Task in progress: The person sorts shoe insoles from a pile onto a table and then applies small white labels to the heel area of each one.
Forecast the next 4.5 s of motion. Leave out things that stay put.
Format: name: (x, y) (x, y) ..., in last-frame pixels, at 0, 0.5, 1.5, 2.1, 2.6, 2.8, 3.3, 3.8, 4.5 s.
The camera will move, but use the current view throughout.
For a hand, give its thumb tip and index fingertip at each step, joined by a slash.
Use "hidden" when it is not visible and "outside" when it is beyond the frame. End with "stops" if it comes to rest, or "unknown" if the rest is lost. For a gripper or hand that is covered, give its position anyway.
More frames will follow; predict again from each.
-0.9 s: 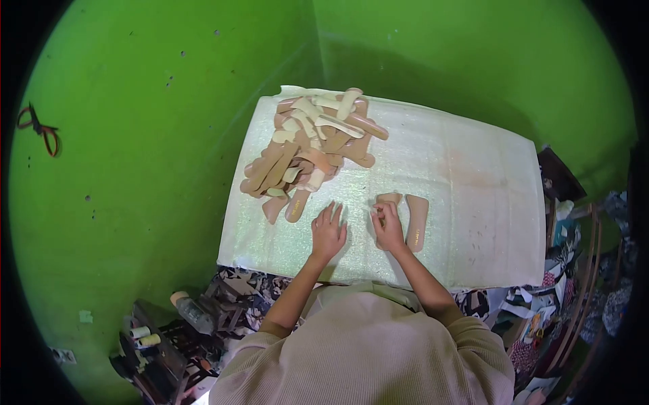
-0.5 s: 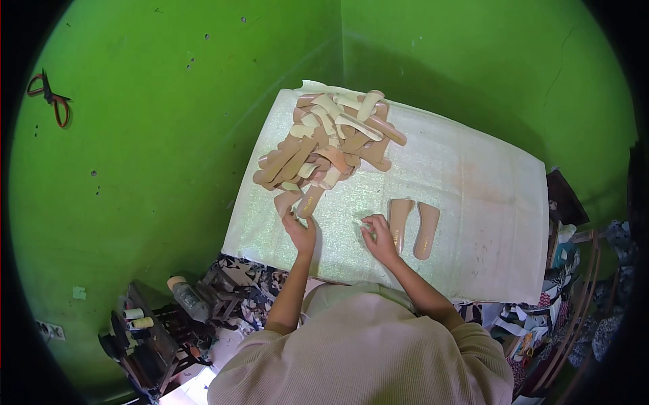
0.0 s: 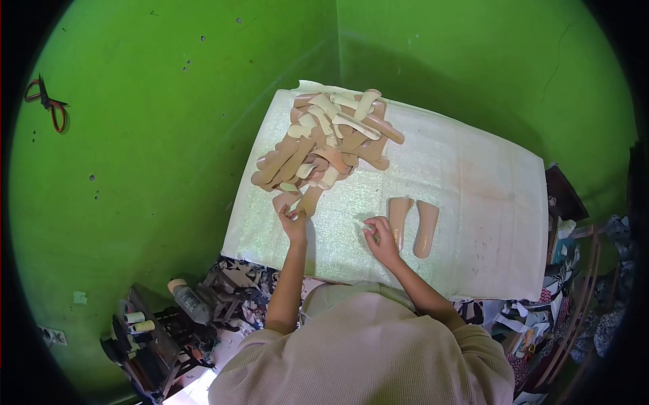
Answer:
tan insole with gold lettering: (308, 200) (334, 206) (401, 221) stops
left hand: (302, 210)/(285, 204) (334, 226)/(312, 217) (380, 247)/(379, 216) (379, 248)/(386, 219) (377, 248)/(391, 224) (377, 249)/(393, 227) (376, 245)/(390, 231) (377, 243)/(390, 231) (377, 226)/(377, 206)
right hand: (365, 231)/(366, 223) (365, 228)/(365, 227) (403, 233)/(404, 229) (400, 232)/(405, 227) (399, 234)/(409, 225) (399, 234)/(409, 225) (401, 228)/(410, 215) (401, 223)/(414, 205) (397, 218)/(408, 199)

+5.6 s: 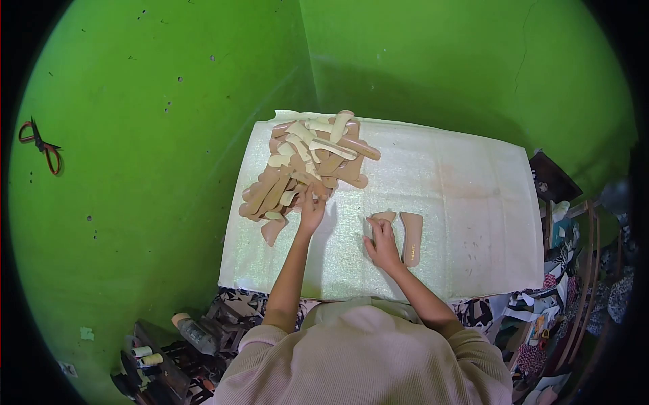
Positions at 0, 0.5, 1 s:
glossy tan insole: (313, 184) (331, 202) (362, 232)
left hand: (324, 197)/(313, 182) (337, 222)/(334, 202) (340, 251)/(355, 235)
right hand: (366, 238)/(370, 219) (365, 233)/(367, 226) (385, 218)/(373, 230)

